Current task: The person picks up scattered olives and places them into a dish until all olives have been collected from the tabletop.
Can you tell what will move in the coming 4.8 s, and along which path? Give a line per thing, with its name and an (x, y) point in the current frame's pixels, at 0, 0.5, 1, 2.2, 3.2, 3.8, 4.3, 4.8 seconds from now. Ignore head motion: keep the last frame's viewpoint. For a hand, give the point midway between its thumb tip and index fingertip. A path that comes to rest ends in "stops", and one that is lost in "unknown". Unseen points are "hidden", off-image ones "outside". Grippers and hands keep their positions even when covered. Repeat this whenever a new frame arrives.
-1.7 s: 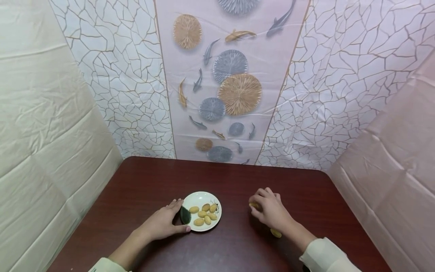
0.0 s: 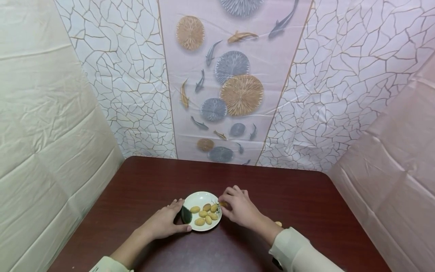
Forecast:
yellow olive: (224, 203) (219, 202) (216, 200) (212, 199) stops
right hand: (224, 204) (219, 203) (216, 200) (213, 200) (221, 203) (240, 208) (254, 213) (270, 223)

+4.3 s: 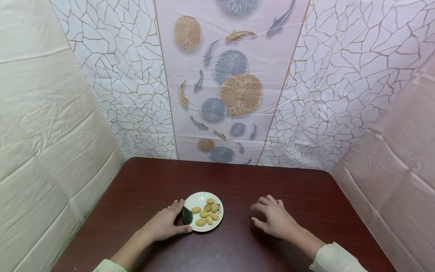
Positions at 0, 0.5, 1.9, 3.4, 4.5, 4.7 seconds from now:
yellow olive: (279, 224) (279, 224) (277, 222) (249, 211) (227, 207) (223, 206)
right hand: (255, 213) (271, 223) (279, 222) (252, 210) (230, 207) (226, 207)

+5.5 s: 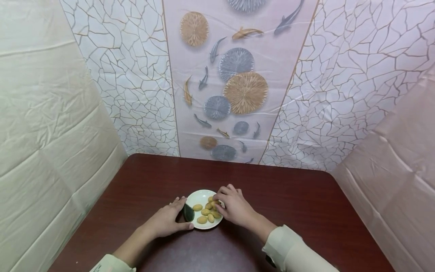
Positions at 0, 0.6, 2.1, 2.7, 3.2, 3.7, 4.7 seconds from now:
yellow olive: (217, 202) (208, 201) (203, 201) stops
right hand: (217, 203) (210, 201) (206, 200) (205, 200) (206, 199) (216, 204) (257, 217)

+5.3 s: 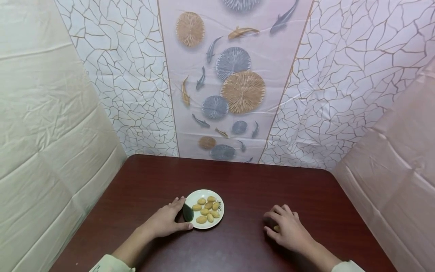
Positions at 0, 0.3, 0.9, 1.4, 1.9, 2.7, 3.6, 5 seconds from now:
yellow olive: (277, 228) (277, 228) (279, 229) (277, 228) (272, 223) (256, 214) (231, 207) (202, 211)
right hand: (268, 221) (272, 224) (278, 230) (277, 228) (272, 224) (257, 213) (233, 208) (205, 212)

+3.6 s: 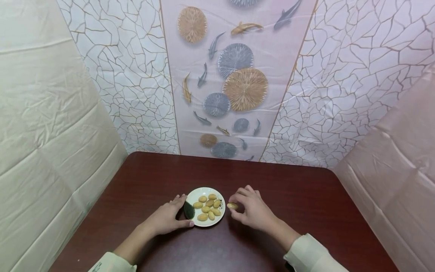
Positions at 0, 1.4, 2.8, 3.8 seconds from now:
yellow olive: (232, 206) (204, 209) (197, 209) (196, 210)
right hand: (234, 206) (206, 210) (199, 210) (199, 210)

